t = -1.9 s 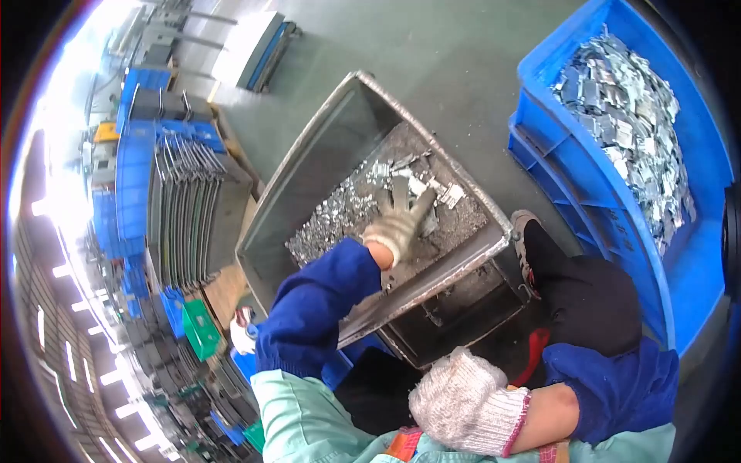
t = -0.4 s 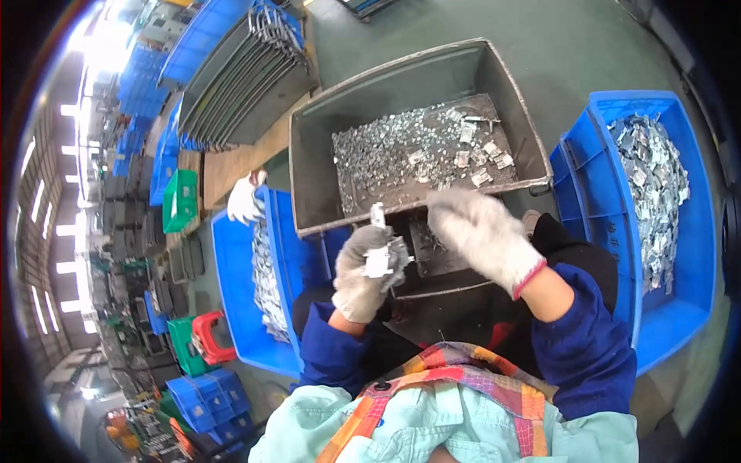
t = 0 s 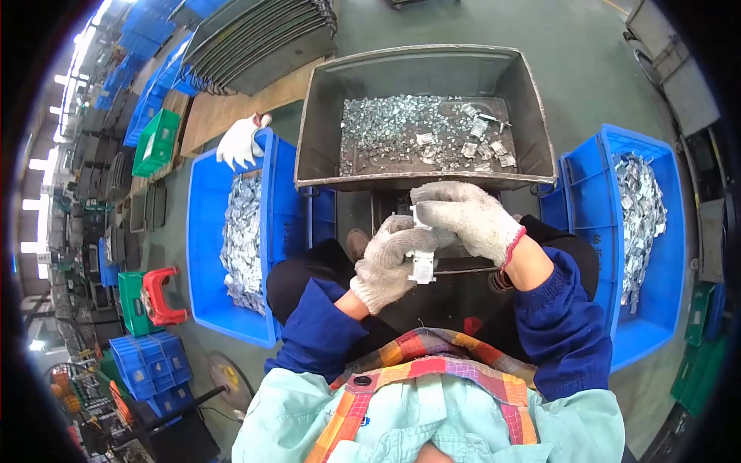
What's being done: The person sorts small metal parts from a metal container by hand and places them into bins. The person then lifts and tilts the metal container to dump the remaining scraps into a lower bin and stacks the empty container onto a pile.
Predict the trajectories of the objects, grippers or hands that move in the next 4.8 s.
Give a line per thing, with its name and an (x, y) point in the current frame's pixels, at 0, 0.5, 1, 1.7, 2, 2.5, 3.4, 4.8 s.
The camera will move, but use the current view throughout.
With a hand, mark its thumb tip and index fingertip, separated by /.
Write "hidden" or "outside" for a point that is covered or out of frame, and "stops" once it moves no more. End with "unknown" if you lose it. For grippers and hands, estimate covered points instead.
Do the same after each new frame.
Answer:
handful of small silver metal parts: (423, 257) (409, 239) (413, 240) (415, 239) (420, 241) (413, 237) (416, 235) (410, 229)
left hand: (428, 257)/(432, 242) (420, 244)/(415, 214) (426, 240)/(425, 213) (426, 232)/(426, 217) (436, 242)/(433, 226) (406, 220)/(421, 204) (415, 220)/(422, 201) (396, 198)/(412, 189)
right hand: (424, 208)/(416, 204) (421, 183)/(414, 171) (420, 182)/(418, 163) (430, 175)/(422, 164) (427, 185)/(422, 176) (433, 179)/(425, 165) (435, 186)/(431, 165) (504, 150)/(469, 141)

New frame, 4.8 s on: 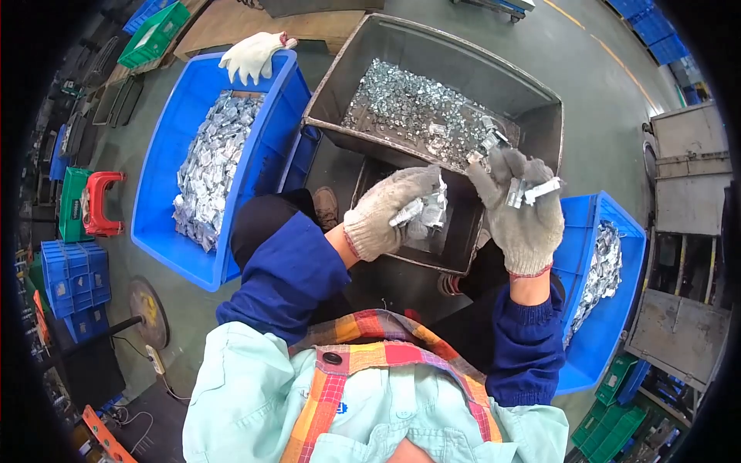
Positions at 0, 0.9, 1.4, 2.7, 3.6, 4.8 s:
handful of small silver metal parts: (424, 212) (426, 218) (415, 214) (433, 204) (421, 195) (416, 175)
left hand: (425, 177)/(438, 175) (428, 197)/(440, 175) (417, 183)/(435, 176) (415, 172)/(439, 175) (410, 178)/(418, 175) (400, 158)/(415, 154)
right hand: (558, 185)/(533, 162) (481, 194)/(477, 176) (455, 241)/(439, 204) (445, 200)/(448, 189) (436, 199)/(432, 195) (433, 208)/(427, 186)

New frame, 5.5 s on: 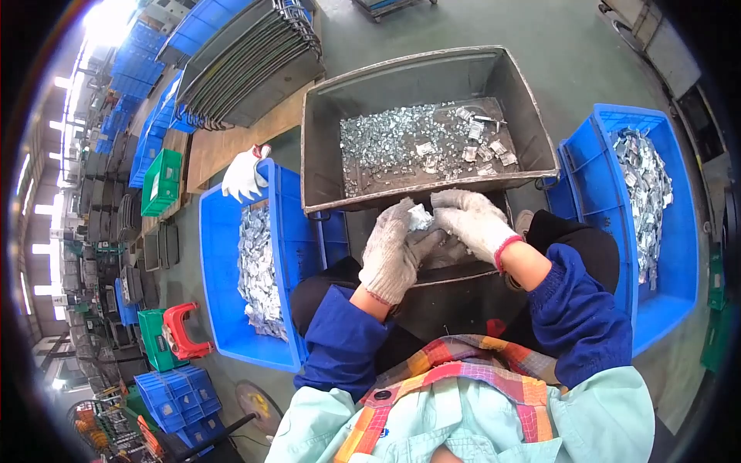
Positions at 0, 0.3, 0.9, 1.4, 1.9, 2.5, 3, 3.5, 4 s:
handful of small silver metal parts: (419, 219) (418, 221) (451, 238) (582, 143) hidden hidden hidden hidden hidden
flat silver metal plate: hidden hidden hidden hidden hidden hidden hidden (382, 153) (459, 201)
left hand: (398, 214)/(406, 202) (401, 212)/(411, 205) (392, 230)/(396, 211) (228, 236)/(227, 233) (253, 213)/(253, 208) (287, 144)/(296, 134) (272, 145)/(289, 142) (379, 178)/(384, 157) (436, 206)/(444, 200)
right hand: (440, 217)/(433, 205) (438, 222)/(426, 209) (449, 218)/(437, 219) (589, 131)/(577, 119) (657, 204)/(663, 203) (481, 99)/(478, 92) (457, 106)/(460, 99) (386, 149)/(377, 142) (472, 170)/(448, 191)

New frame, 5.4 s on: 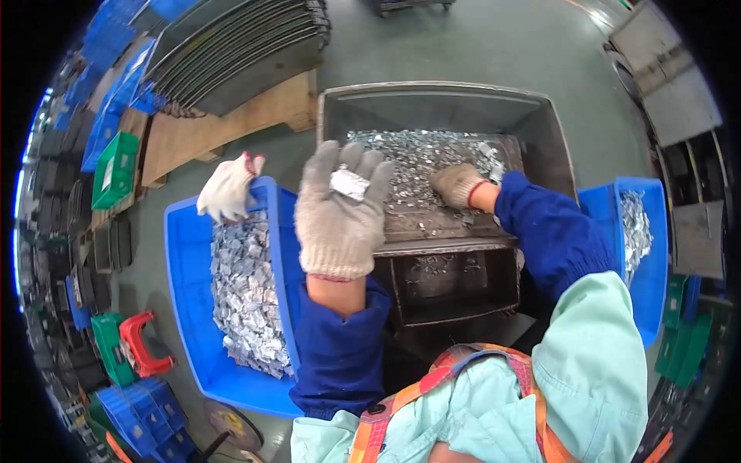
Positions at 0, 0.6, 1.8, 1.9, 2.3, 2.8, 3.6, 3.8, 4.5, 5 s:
flat silver metal plate: (348, 184) hidden (343, 177) (339, 179) (340, 175) (333, 174) (325, 166) (322, 165) hidden hidden
left hand: (324, 147)/(333, 156) (385, 151)/(386, 147) (320, 142)/(340, 137) (313, 147)/(332, 140) (324, 136)/(332, 137) (316, 143)/(323, 142) (299, 138)/(308, 135) (294, 141)/(303, 134) (285, 163)/(289, 151) (312, 146)/(310, 132)
right hand: (446, 190)/(442, 184) (440, 166)/(417, 149) (511, 182)/(512, 178) (500, 189)/(511, 185) (486, 141)/(499, 133) (477, 146)/(471, 144) (441, 197)/(436, 191) (436, 187)/(432, 178) (439, 179)/(435, 173) (419, 140)/(404, 127)

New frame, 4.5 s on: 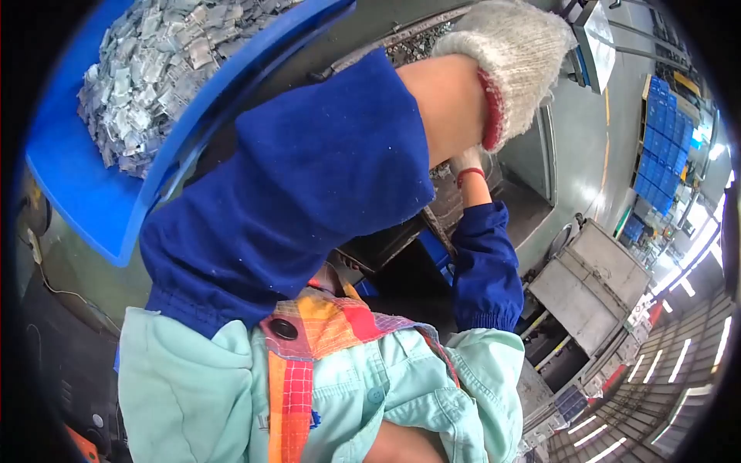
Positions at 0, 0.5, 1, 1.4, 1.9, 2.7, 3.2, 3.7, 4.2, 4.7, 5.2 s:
small bunch of silver metal pieces: hidden (506, 138) (496, 157) (489, 171) (481, 186) (540, 219) (521, 200) (507, 186) (517, 182) (529, 177) (542, 172)
left hand: (543, 32)/(543, 27) (551, 58)/(553, 46) (575, 39)/(569, 39) (569, 42)/(564, 41) (569, 41)/(563, 39) (565, 41)/(562, 50) (563, 45)/(561, 47) (561, 46)/(557, 46) (561, 48)/(558, 50) (563, 46)/(561, 52) (566, 42)/(561, 46)
right hand: (443, 135)/(444, 126) (516, 131)/(513, 104) (511, 156)/(511, 139) (450, 180)/(455, 159) (490, 173)/(486, 156) (576, 226)/(580, 200) (476, 182)/(491, 164) (516, 189)/(518, 174) (523, 157)/(520, 153) (476, 128)/(478, 124) (572, 178)/(560, 157)

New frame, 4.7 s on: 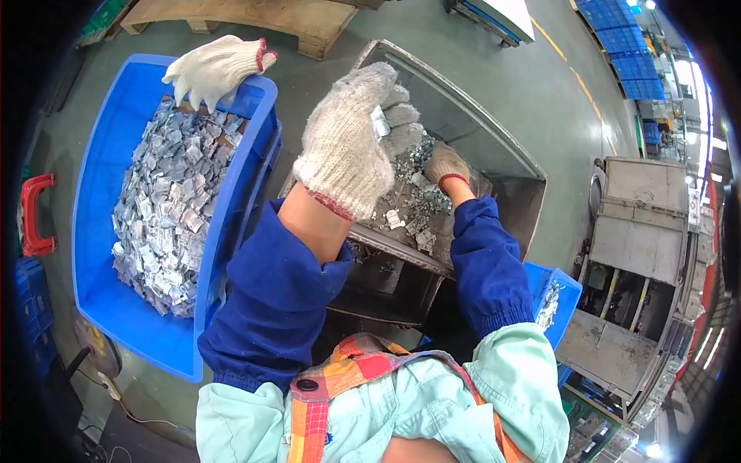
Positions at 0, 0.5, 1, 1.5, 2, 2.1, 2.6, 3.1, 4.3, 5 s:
flat silver metal plate: (380, 123) (378, 120) (379, 123) (369, 117) (372, 117) (365, 115) (360, 110) (362, 110) (375, 112) (381, 111)
small bunch of silver metal pieces: (492, 176) (495, 165) (488, 182) (481, 197) (457, 209) (459, 199) hidden hidden (449, 189) (433, 177)
left hand: (381, 76)/(389, 79) (378, 72)/(384, 74) (375, 77)/(385, 78) (370, 70)/(374, 75) (368, 68)/(375, 68) (364, 64)/(370, 68) (366, 57)/(371, 67) (366, 57)/(371, 69) (379, 58)/(385, 64) (382, 62)/(387, 71)
right hand: (435, 160)/(437, 154) (523, 150)/(501, 140) (416, 179)/(414, 174) (490, 177)/(470, 171) (450, 190)/(432, 173) (455, 176)/(431, 168) (399, 201)/(396, 199) (420, 177)/(418, 170) (446, 158)/(427, 152) (410, 172)/(405, 149)

